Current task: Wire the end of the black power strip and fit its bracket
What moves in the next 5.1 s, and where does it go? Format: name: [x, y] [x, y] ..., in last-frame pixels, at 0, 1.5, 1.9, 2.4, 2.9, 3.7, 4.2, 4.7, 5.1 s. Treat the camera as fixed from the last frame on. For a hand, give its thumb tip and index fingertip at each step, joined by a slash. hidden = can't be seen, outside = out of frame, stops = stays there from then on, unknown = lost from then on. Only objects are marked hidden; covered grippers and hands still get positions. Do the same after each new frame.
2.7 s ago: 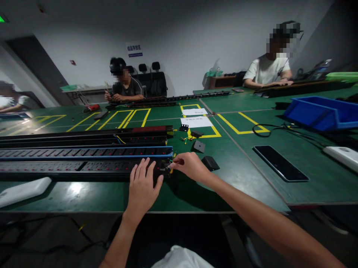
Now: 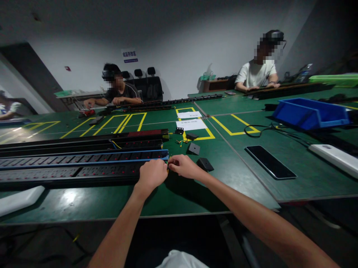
left hand: [165, 164]/[163, 170] [166, 171]/[164, 167] [165, 175]/[165, 171] [166, 176]/[169, 171] [163, 172]/[162, 171] [161, 170]/[160, 170] stops

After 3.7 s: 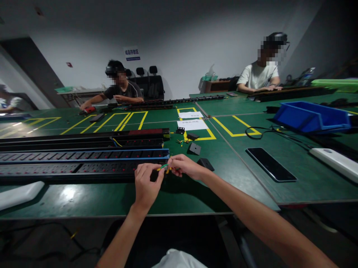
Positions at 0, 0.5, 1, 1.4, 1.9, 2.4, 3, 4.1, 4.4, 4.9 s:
short yellow-green ground wire: [164, 167] [163, 164] [165, 163] [164, 162] [165, 164] [165, 164] [162, 164] [161, 166] [160, 166] [177, 139]
left hand: [161, 169]/[160, 169] [161, 169]/[159, 169] [160, 170]/[161, 170] [160, 170]/[161, 167] [162, 171]/[163, 171] [164, 172]/[165, 171] [157, 168]/[158, 169] [153, 169]/[155, 180] [153, 169]/[155, 180] [158, 170]/[159, 168]
right hand: [170, 167]/[170, 169] [166, 167]/[169, 172] [167, 165]/[163, 164] [166, 164]/[165, 164] [169, 163]/[169, 167] [171, 163]/[172, 168] [165, 168]/[168, 168] [167, 169]/[171, 173] [166, 169]/[172, 174] [181, 145]/[183, 155]

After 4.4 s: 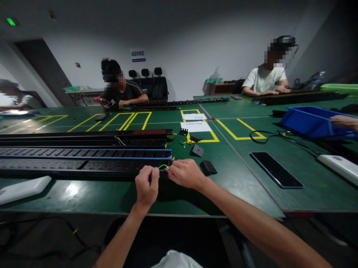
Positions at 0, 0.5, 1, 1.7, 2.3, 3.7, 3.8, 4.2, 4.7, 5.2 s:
short yellow-green ground wire: [163, 166] [181, 140] [171, 151] [177, 151] [177, 151] [175, 151] [175, 151] [173, 152] stops
left hand: [156, 169]/[157, 179] [161, 169]/[162, 168] [160, 168]/[161, 170] [159, 172]/[161, 177] [161, 171]/[164, 164] [166, 172]/[166, 162] [166, 172]/[166, 161] unknown
right hand: [168, 169]/[175, 174] [184, 146]/[186, 156] [176, 155]/[181, 164] [182, 154]/[185, 161] [182, 154]/[184, 160] [179, 153]/[180, 161] [179, 153]/[180, 161] [176, 154]/[178, 163] stops

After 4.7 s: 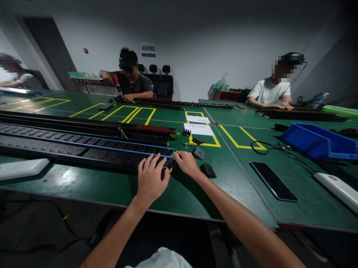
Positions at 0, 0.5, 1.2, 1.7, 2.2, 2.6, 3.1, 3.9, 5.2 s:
short yellow-green ground wire: [173, 150] [172, 150] [168, 153] [166, 157] [172, 158] [171, 157] stops
right hand: [174, 152]/[177, 163] [175, 153]/[179, 163] [173, 156]/[180, 166] [169, 163]/[172, 167] [177, 156]/[175, 158] [172, 159]/[171, 162] [173, 160]/[173, 165] [173, 160]/[173, 164] [173, 163]/[173, 166]

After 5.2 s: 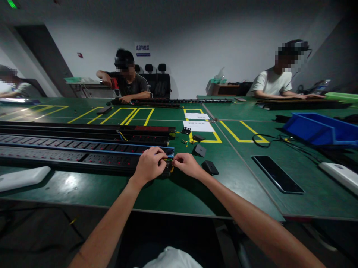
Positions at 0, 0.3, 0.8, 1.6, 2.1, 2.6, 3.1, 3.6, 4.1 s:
short yellow-green ground wire: [169, 158] [172, 158] [202, 141] [192, 140] [175, 147] [171, 152] [172, 152] [170, 151] [168, 151]
left hand: [162, 160]/[166, 160] [167, 161]/[171, 157] [169, 158]/[173, 152] [185, 156]/[185, 157] [172, 158]/[173, 158] [170, 159]/[170, 158] [171, 161]/[171, 160] [172, 162]/[172, 161] [169, 161]/[168, 163]
right hand: [175, 162]/[174, 166] [174, 162]/[174, 164] [210, 135]/[211, 139] [199, 139]/[201, 143] [176, 152]/[178, 155] [174, 155]/[175, 158] [173, 155]/[174, 158] [173, 156]/[173, 159] [180, 148]/[179, 154]

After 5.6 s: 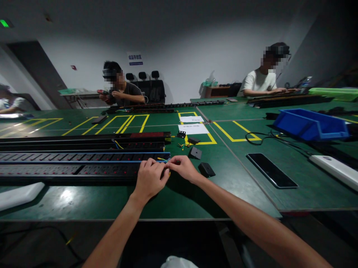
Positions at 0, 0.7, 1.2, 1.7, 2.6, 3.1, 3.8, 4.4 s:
short yellow-green ground wire: [162, 159] [162, 159] [166, 162] [165, 162] [165, 165] [165, 165] [168, 164] [168, 166]
left hand: [167, 170]/[166, 169] [171, 175]/[164, 172] [171, 177]/[167, 176] [171, 175]/[168, 175] [160, 169]/[161, 166] [158, 167]/[160, 168] [162, 165]/[163, 166] [162, 165]/[165, 168]
right hand: [167, 164]/[168, 167] [166, 166]/[168, 168] [171, 167]/[172, 168] [169, 165]/[169, 164] [170, 166]/[168, 166] [169, 167]/[168, 166] [172, 162]/[171, 162] [171, 170]/[173, 171]

